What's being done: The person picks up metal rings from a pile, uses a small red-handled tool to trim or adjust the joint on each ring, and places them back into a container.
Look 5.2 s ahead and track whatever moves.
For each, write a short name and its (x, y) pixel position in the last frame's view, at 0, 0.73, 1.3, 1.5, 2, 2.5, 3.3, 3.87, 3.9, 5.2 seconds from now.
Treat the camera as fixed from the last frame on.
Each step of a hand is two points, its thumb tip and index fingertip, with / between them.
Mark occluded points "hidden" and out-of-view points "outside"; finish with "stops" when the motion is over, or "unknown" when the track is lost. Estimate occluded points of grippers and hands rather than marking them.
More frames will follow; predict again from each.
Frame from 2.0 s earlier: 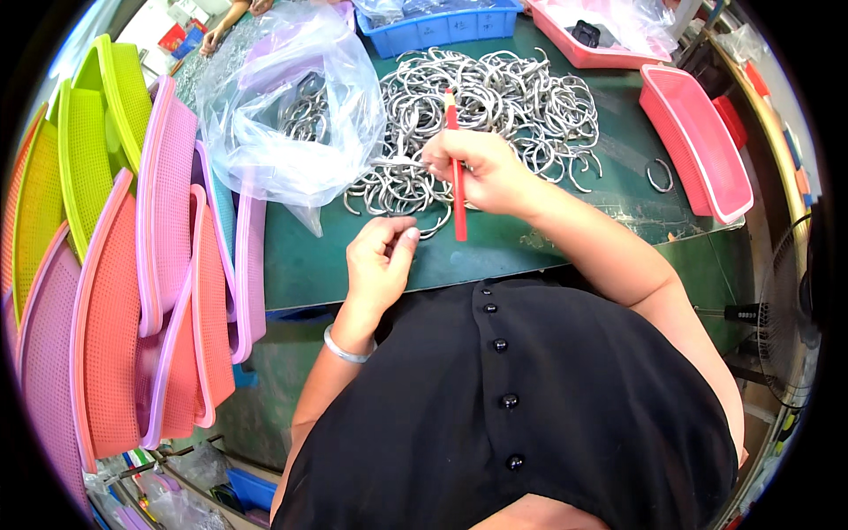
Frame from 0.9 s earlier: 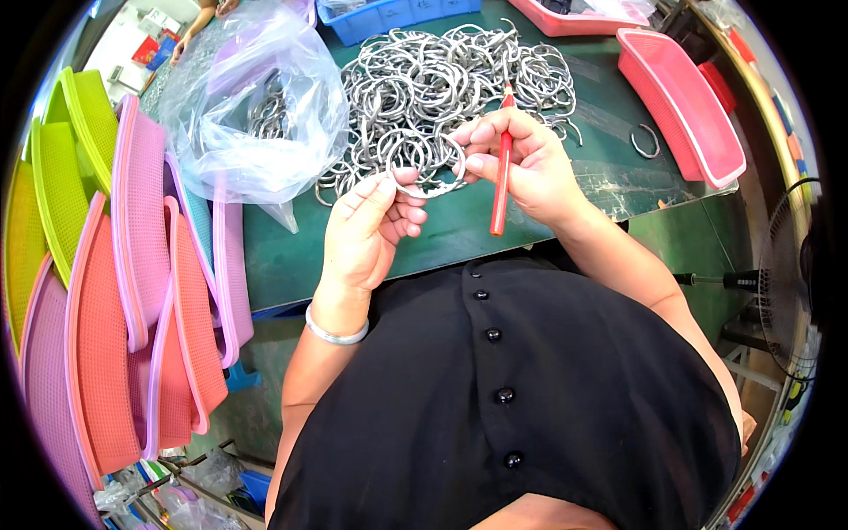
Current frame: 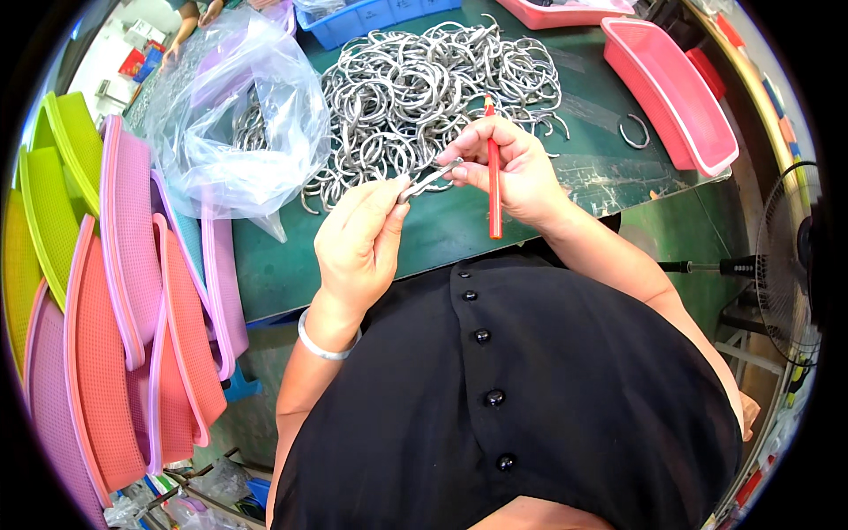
red grease pencil: (493, 167) (490, 199) (489, 200) (489, 190) (488, 188) (461, 187) (357, 159) (402, 123) (400, 121) (407, 86)
open silver metal ring: (429, 179) (400, 194) (401, 187) (407, 188) (416, 190) (205, 123) hidden hidden hidden hidden
left hand: (402, 201)/(404, 177) (384, 187)/(385, 162) (389, 180)/(392, 155) (382, 183)/(381, 153) (388, 186)/(389, 165) (197, 120)/(196, 117) (321, 210)/(322, 198) (337, 214)/(336, 207) (338, 213)/(337, 206) (356, 216)/(353, 207)
right hand: (457, 169)/(458, 147) (450, 208)/(452, 202) (457, 205)/(451, 199) (464, 194)/(455, 189) (468, 190)/(458, 184) (449, 189)/(444, 181) (363, 160)/(356, 156) (404, 129)/(395, 127) (400, 129)/(392, 126) (395, 96)/(399, 88)

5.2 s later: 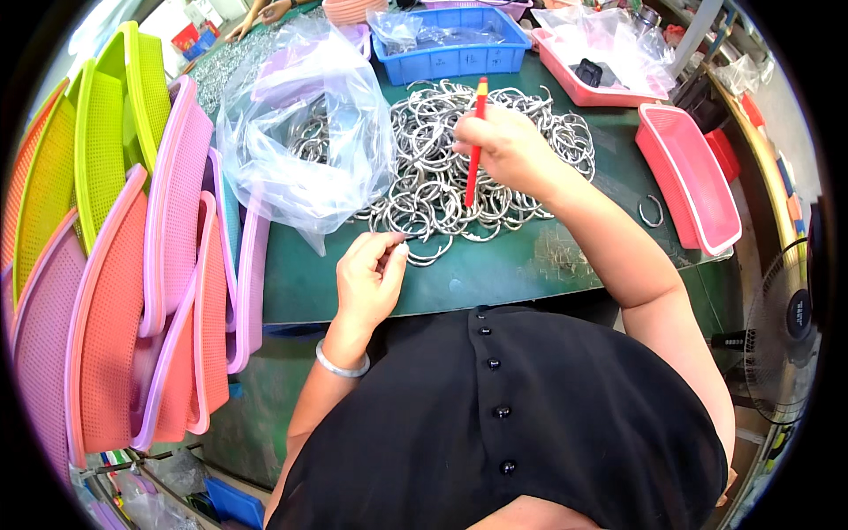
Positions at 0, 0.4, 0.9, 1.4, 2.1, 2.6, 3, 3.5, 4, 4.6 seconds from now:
red grease pencil: (476, 142) (479, 150) (483, 238) (535, 210) (539, 219) (543, 227) (524, 253) (515, 261) (540, 215) (535, 226)
open silver metal ring: hidden (459, 147) (447, 216) (469, 218) (485, 214) (493, 225) (455, 230) (457, 233) (477, 211) (477, 218)
left hand: (404, 247)/(402, 239) (438, 239)/(438, 225) (433, 205)/(449, 205) (433, 211)/(445, 231) (466, 239)/(471, 220) (460, 242)/(471, 220) (437, 219)/(445, 202) (451, 222)/(463, 213) (446, 222)/(460, 223) (437, 219)/(456, 210)
right hand: (462, 148)/(469, 141) (462, 151)/(471, 144) (469, 237)/(463, 224) (504, 194)/(497, 183) (509, 205)/(507, 189) (516, 213)/(512, 202) (500, 250)/(493, 240) (491, 261)/(484, 253) (514, 201)/(506, 185) (513, 216)/(508, 204)

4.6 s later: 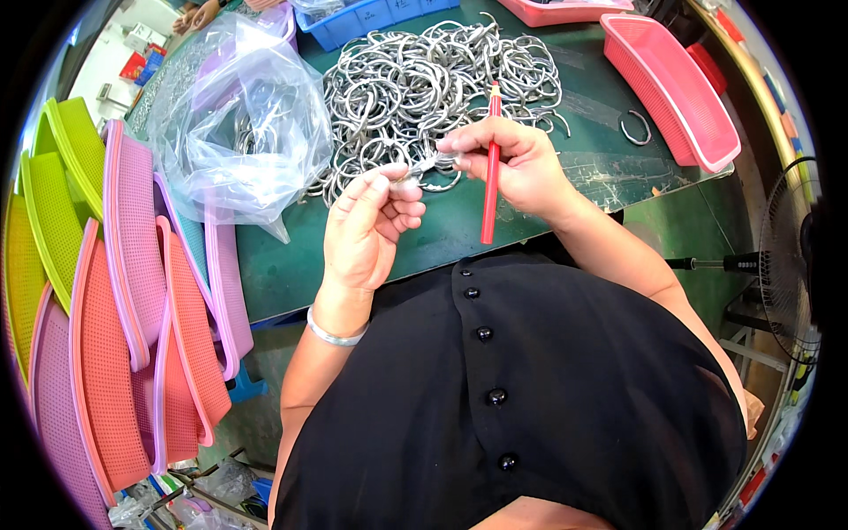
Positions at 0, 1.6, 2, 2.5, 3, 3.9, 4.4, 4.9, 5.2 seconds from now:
red grease pencil: (492, 163) (436, 161) (398, 143) (401, 141) (428, 141) (483, 158) (493, 148) (483, 158) (488, 164)
open silver metal ring: hidden hidden hidden hidden (421, 160) (423, 149) (426, 174) (424, 174) (436, 178)
left hand: (380, 179)/(401, 164) (345, 187)/(343, 174) (378, 213)/(376, 203) (384, 216)/(383, 205) (412, 202)/(417, 188) (401, 177)/(417, 171) (392, 188)/(405, 191) (393, 187)/(406, 191) (415, 202)/(414, 191)
right hand: (465, 158)/(454, 146) (434, 166)/(432, 157) (405, 147)/(399, 136) (403, 148)/(397, 135) (411, 153)/(418, 134) (451, 163)/(460, 139) (465, 144)/(461, 134) (457, 160)/(459, 145) (462, 160)/(460, 147)

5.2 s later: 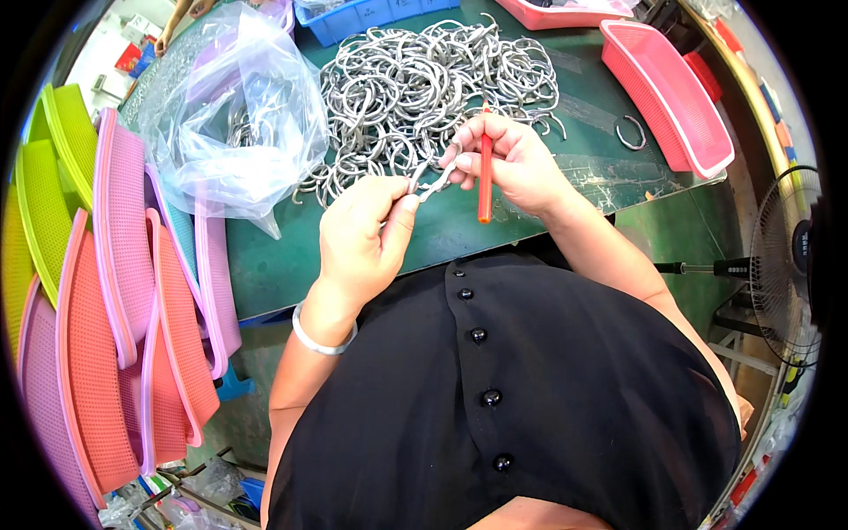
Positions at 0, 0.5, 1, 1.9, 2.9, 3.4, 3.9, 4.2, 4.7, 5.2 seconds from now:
red grease pencil: (485, 163) (496, 172) (497, 187) (469, 211) (490, 165) (490, 167) (499, 154) (445, 162) (414, 158) (420, 120)
open silver metal ring: (432, 176) (448, 173) (420, 184) (402, 193) (429, 172) (420, 169) (216, 117) hidden hidden hidden
left hand: (411, 199)/(410, 188) (416, 205)/(417, 187) (378, 191)/(378, 170) (394, 187)/(397, 166) (396, 194)/(383, 158) (386, 196)/(366, 156) (206, 129)/(194, 113) (354, 184)/(354, 172) (378, 206)/(376, 195) (376, 208)/(373, 197)
right hand: (459, 159)/(457, 145) (470, 164)/(464, 153) (477, 191)/(463, 180) (450, 228)/(435, 206) (472, 163)/(464, 159) (470, 162)/(466, 159) (476, 153)/(490, 146) (441, 167)/(441, 161) (418, 166)/(417, 161) (420, 122)/(406, 117)

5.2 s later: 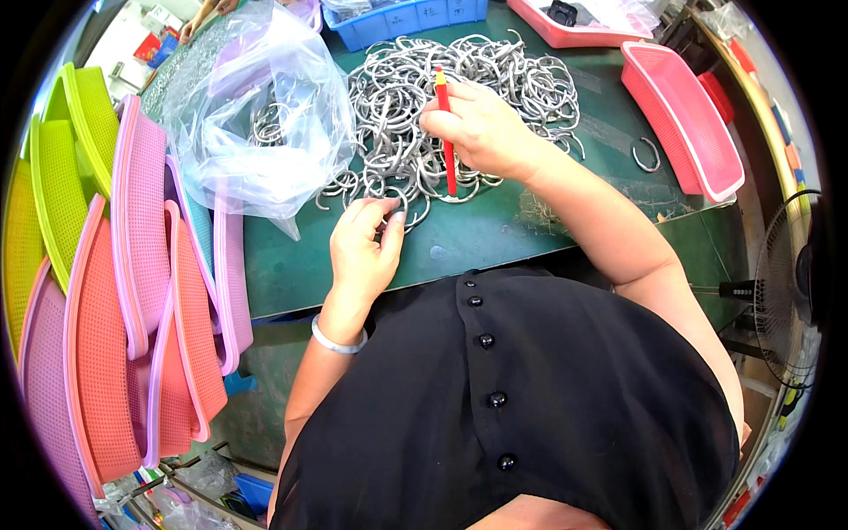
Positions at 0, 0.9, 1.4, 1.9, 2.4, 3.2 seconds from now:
red grease pencil: (447, 132) (455, 91) (490, 143) (477, 184) (528, 164) (512, 167)
open silver metal ring: hidden (435, 73) (458, 137) (436, 164) (445, 155) (449, 161)
left hand: (399, 217)/(396, 205) (400, 214)/(397, 202) (407, 180)/(397, 154) (445, 181)/(443, 157) (420, 173)/(426, 162) (428, 179)/(434, 167)
right hand: (446, 135)/(433, 129) (454, 85)/(445, 82) (463, 132)/(461, 128) (459, 174)/(452, 158) (503, 145)/(491, 129) (486, 160)/(477, 134)

